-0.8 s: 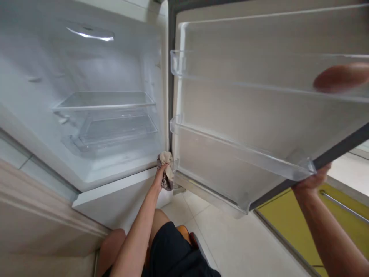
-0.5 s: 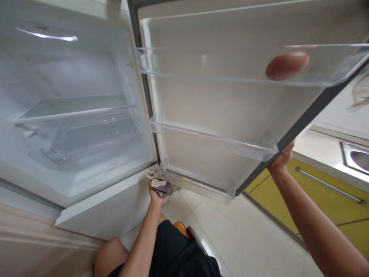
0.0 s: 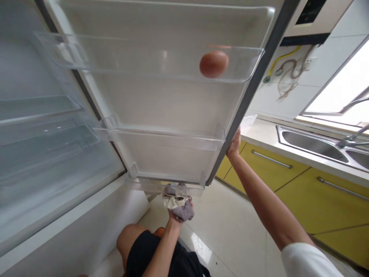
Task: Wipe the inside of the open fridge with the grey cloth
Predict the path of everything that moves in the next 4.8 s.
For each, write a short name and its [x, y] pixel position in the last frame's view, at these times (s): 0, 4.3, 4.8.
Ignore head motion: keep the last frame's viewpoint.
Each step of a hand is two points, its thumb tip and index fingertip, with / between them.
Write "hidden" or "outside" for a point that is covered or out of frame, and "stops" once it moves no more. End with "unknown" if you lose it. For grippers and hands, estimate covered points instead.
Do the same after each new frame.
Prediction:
grey patterned cloth: [179, 203] [170, 154] [201, 165]
white fridge door with clear shelves: [164, 104] [186, 115] [184, 116]
left hand: [174, 194]/[183, 190] [163, 150]/[156, 144] [200, 165]/[194, 153]
right hand: [239, 127]/[228, 127] [240, 129]/[231, 137] [240, 129]/[231, 137]

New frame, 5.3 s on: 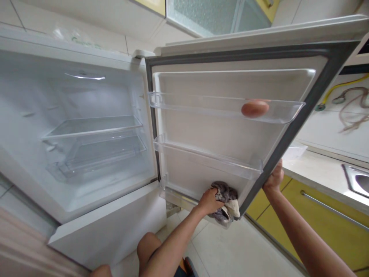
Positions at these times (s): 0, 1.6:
grey patterned cloth: [225, 202] [139, 216]
left hand: [223, 203]/[221, 195] [131, 210]/[126, 204]
right hand: [281, 160]/[271, 168] [271, 155]/[268, 167]

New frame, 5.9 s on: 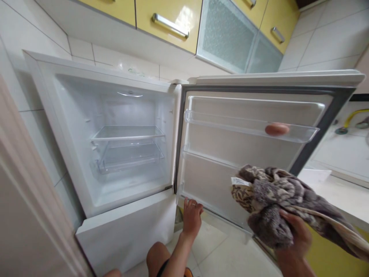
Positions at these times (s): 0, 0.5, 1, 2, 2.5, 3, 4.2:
grey patterned cloth: [277, 204] [288, 208] [334, 213] [197, 156] [221, 158] [279, 178] [207, 150]
white fridge door with clear shelves: [245, 150] [238, 155] [238, 155] [239, 163] [239, 159] [236, 158] [238, 163]
left hand: [198, 209]/[204, 209] [198, 208]/[204, 210] [197, 209]/[203, 211] [196, 209]/[201, 212] [197, 209]/[203, 210] [197, 209]/[203, 210] [199, 221]/[198, 203]
right hand: [280, 209]/[280, 215] [290, 208]/[288, 192] [330, 207]/[326, 187] [184, 148]/[188, 150] [214, 150]/[210, 148] [273, 161]/[259, 160] [199, 141]/[193, 136]

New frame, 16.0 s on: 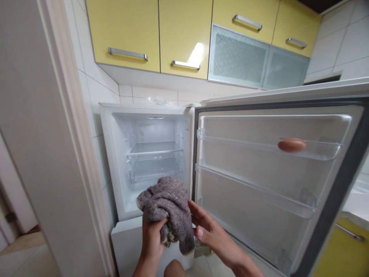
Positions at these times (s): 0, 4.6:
grey patterned cloth: [167, 209] [238, 163]
left hand: [173, 216]/[163, 209] [239, 175]/[230, 156]

